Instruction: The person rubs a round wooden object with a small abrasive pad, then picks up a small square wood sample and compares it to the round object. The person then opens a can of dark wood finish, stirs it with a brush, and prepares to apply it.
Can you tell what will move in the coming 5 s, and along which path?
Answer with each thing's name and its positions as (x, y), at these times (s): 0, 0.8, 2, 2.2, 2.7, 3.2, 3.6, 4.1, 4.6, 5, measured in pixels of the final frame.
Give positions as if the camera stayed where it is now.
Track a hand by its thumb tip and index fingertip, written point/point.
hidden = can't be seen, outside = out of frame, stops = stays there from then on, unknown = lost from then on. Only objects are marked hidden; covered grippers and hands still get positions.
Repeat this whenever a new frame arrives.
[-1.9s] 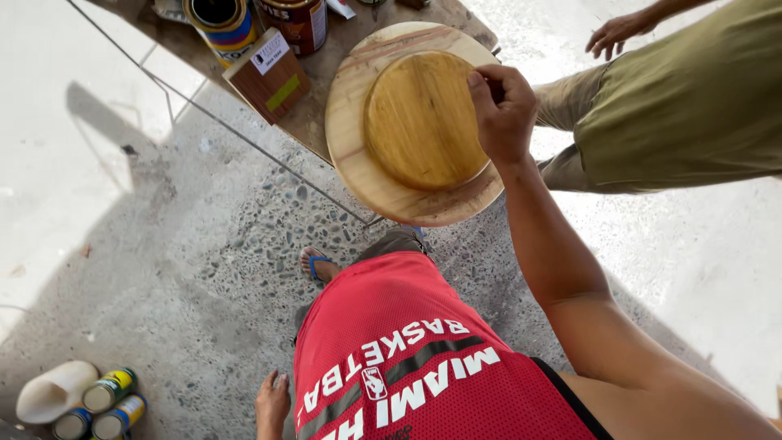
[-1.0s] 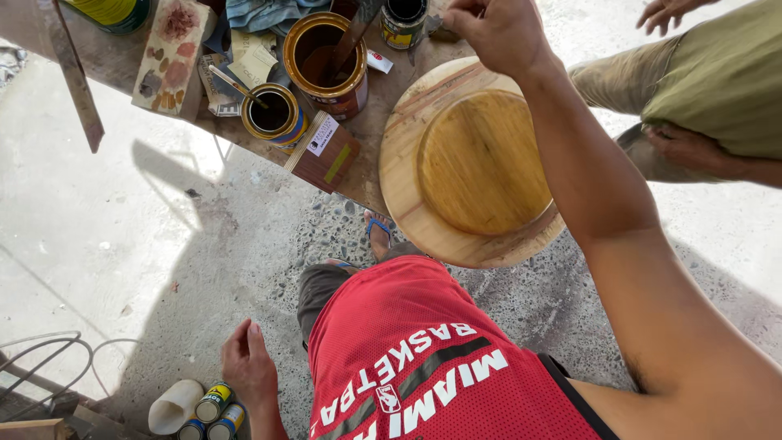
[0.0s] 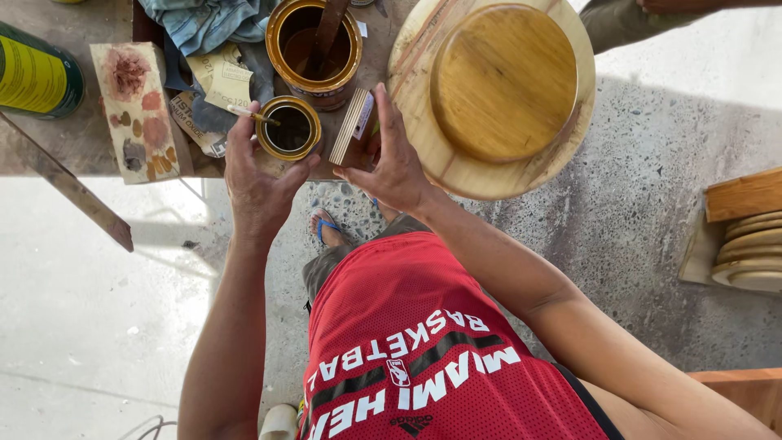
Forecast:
small yellow and blue can of dark finish: (288, 130) (282, 189) (472, 269) (458, 278) (449, 279) (437, 284) (446, 272) (442, 266) (445, 262) (447, 261)
thin paintbrush: (253, 115) (251, 183) (569, 263) (576, 272) (557, 299) (564, 309) (556, 275) (580, 286) (571, 275) (564, 259)
left hand: (318, 160)/(248, 102) (307, 220)/(258, 166) (485, 284)/(459, 256) (476, 289)/(444, 260) (466, 293)/(433, 266) (455, 298)/(420, 267) (458, 288)/(429, 256) (458, 282)/(426, 247) (459, 278)/(429, 242) (461, 276)/(432, 240)
right hand: (340, 176)/(384, 88) (311, 216)/(319, 148) (579, 251)/(584, 241) (589, 255)/(598, 248) (565, 289)/(577, 288) (565, 312)/(577, 315) (562, 265)/(572, 261) (573, 283)/(584, 283) (570, 275)/(581, 281) (570, 251)/(577, 245)

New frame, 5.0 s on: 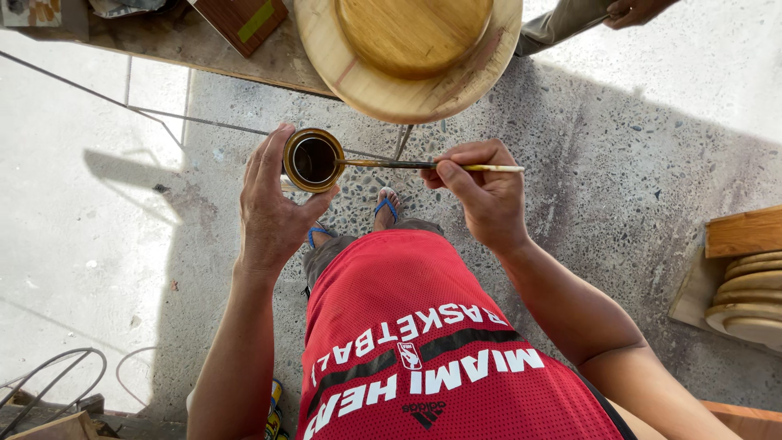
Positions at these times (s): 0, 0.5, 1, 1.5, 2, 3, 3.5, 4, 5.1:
small yellow and blue can of dark finish: (313, 161) (279, 156) (160, 60) (156, 21) (128, 8) stops
thin paintbrush: (428, 165) (447, 157) (515, 148) (493, 181) (495, 184) (498, 237) (499, 252) (500, 258) (272, 162)
small white can of reddish-brown tint: hidden hidden hidden hidden outside outside outside hidden (103, 111)
left hand: (336, 190)/(292, 127) (306, 182)/(251, 124) (197, 93)/(126, 30) (179, 64)/outside outside outside outside outside (181, 162)/(125, 80)
right hand: (446, 166)/(453, 159) (473, 163)/(479, 153) (541, 159)/(546, 154) (513, 203)/(518, 198) (516, 206)/(518, 201) (507, 274)/(505, 270) (508, 287)/(498, 289) (506, 293)/(498, 293) (303, 174)/(306, 162)

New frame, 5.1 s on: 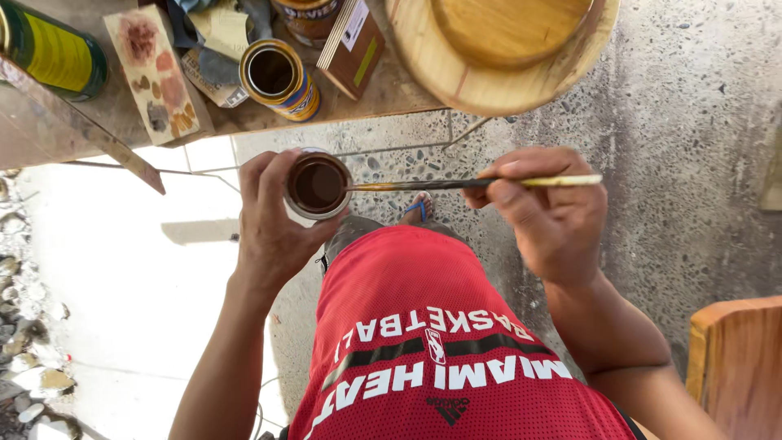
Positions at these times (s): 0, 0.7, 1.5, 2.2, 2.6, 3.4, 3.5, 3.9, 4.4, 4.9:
small yellow and blue can of dark finish: (279, 79) (279, 79) (279, 79) (279, 79) (279, 79) (279, 79) (279, 79) (279, 79) (279, 79) (389, 151)
thin paintbrush: (470, 183) (319, 193) (329, 172) (376, 108) (383, 64) (299, 67) (297, 68) (257, 104) (337, 138) (416, 171)
small white can of reddish-brown tint: (318, 186) (268, 189) (274, 182) (243, 147) (209, 114) outside outside outside (81, 9) (273, 121)
left hand: (340, 208)/(293, 150) (304, 216)/(264, 151) (304, 213)/(264, 144) (290, 183)/(230, 108) (267, 151)/(192, 80) (209, 58)/outside (198, 50)/outside (217, 56)/outside (171, 113)/outside (300, 157)/(249, 86)
right hand: (505, 186)/(512, 174) (317, 198)/(322, 187) (327, 170)/(335, 164) (408, 87)/(411, 84) (422, 40)/(416, 41) (283, 72)/(289, 59) (281, 77)/(290, 66) (252, 115)/(262, 101) (262, 133)/(268, 40) (372, 190)/(416, 96)

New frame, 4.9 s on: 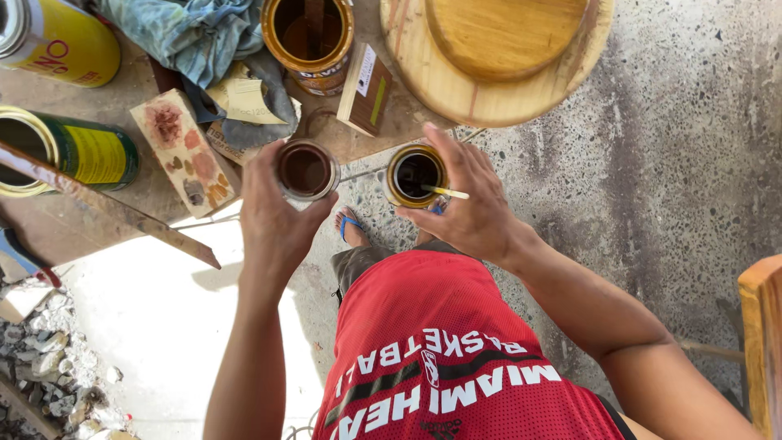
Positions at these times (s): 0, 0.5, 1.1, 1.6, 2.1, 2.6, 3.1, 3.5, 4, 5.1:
small yellow and blue can of dark finish: (415, 178) (458, 198) (434, 228) (501, 271) (528, 269) (542, 265) (547, 261) (555, 262) (553, 259) (564, 260)
thin paintbrush: (442, 191) (481, 213) (451, 252) (522, 289) (544, 290) (557, 285) (565, 281) (569, 276) (573, 280) (589, 280)
small white can of reddish-brown tint: (307, 171) (311, 138) stops
left hand: (331, 195)/(278, 143) (328, 166)/(269, 107) (425, 243)/(426, 191) (476, 270)/(492, 230) (499, 275)/(523, 232) (507, 270)/(540, 228) (511, 270)/(546, 224) (512, 268)/(554, 226) (515, 265)/(552, 223) (524, 262)/(567, 223)
right hand: (403, 214)/(432, 126) (438, 228)/(485, 152) (425, 282)/(476, 224) (512, 310)/(525, 300) (538, 297)/(550, 292) (551, 291)/(564, 285) (559, 285)/(571, 280) (560, 283)/(576, 276) (570, 282)/(581, 275) (581, 279)/(593, 275)

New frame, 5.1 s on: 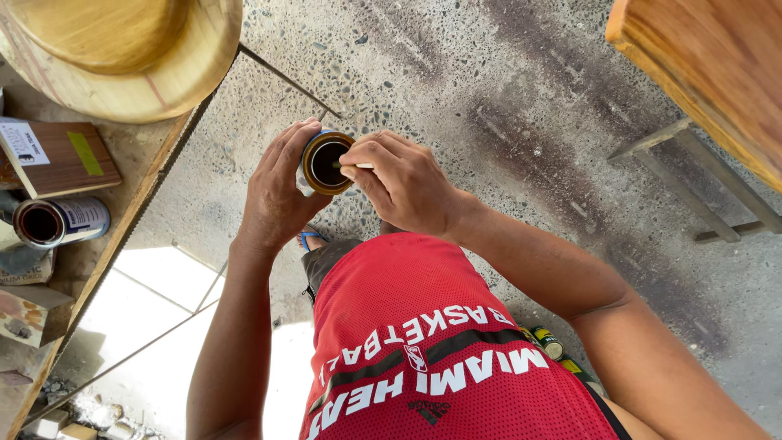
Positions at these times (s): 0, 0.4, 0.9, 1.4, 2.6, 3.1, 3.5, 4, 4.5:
small yellow and blue can of dark finish: (328, 163) (330, 145) (342, 77) outside outside outside outside outside outside
thin paintbrush: (354, 165) (357, 146) (364, 54) outside outside outside outside outside outside
left hand: (339, 184)/(318, 125) (339, 169)/(322, 104) (345, 110)/(336, 27) (381, 15)/outside outside outside outside outside outside
right hand: (348, 169)/(350, 158) (351, 154)/(350, 143) (353, 65)/(356, 52) outside outside outside outside outside outside

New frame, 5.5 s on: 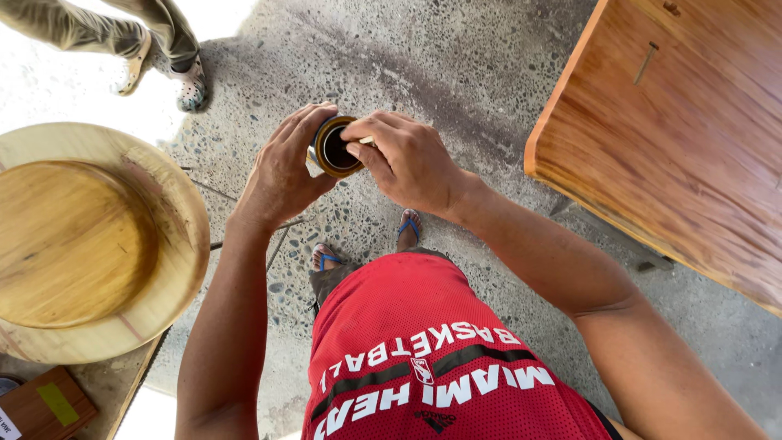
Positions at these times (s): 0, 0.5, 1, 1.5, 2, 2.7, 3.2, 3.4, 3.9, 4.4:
thin paintbrush: (359, 141) (367, 143) (352, 154) (339, 162) (364, 152) (365, 155) (367, 151) (399, 136) (436, 131) (418, 138)
left hand: (346, 175)/(335, 108) (349, 176)/(340, 108) (347, 180)/(336, 115) (346, 184)/(333, 118) (344, 184)/(332, 118) (351, 180)/(337, 116) (348, 181)/(329, 117) (349, 181)/(324, 118) stops
right hand: (351, 145)/(350, 134) (355, 146)/(355, 137) (345, 158)/(347, 148) (341, 165)/(337, 154) (348, 160)/(357, 148) (351, 160)/(353, 150) (358, 154)/(362, 146) (417, 131)/(420, 124) (468, 120)/(474, 115) (441, 137)/(452, 128)

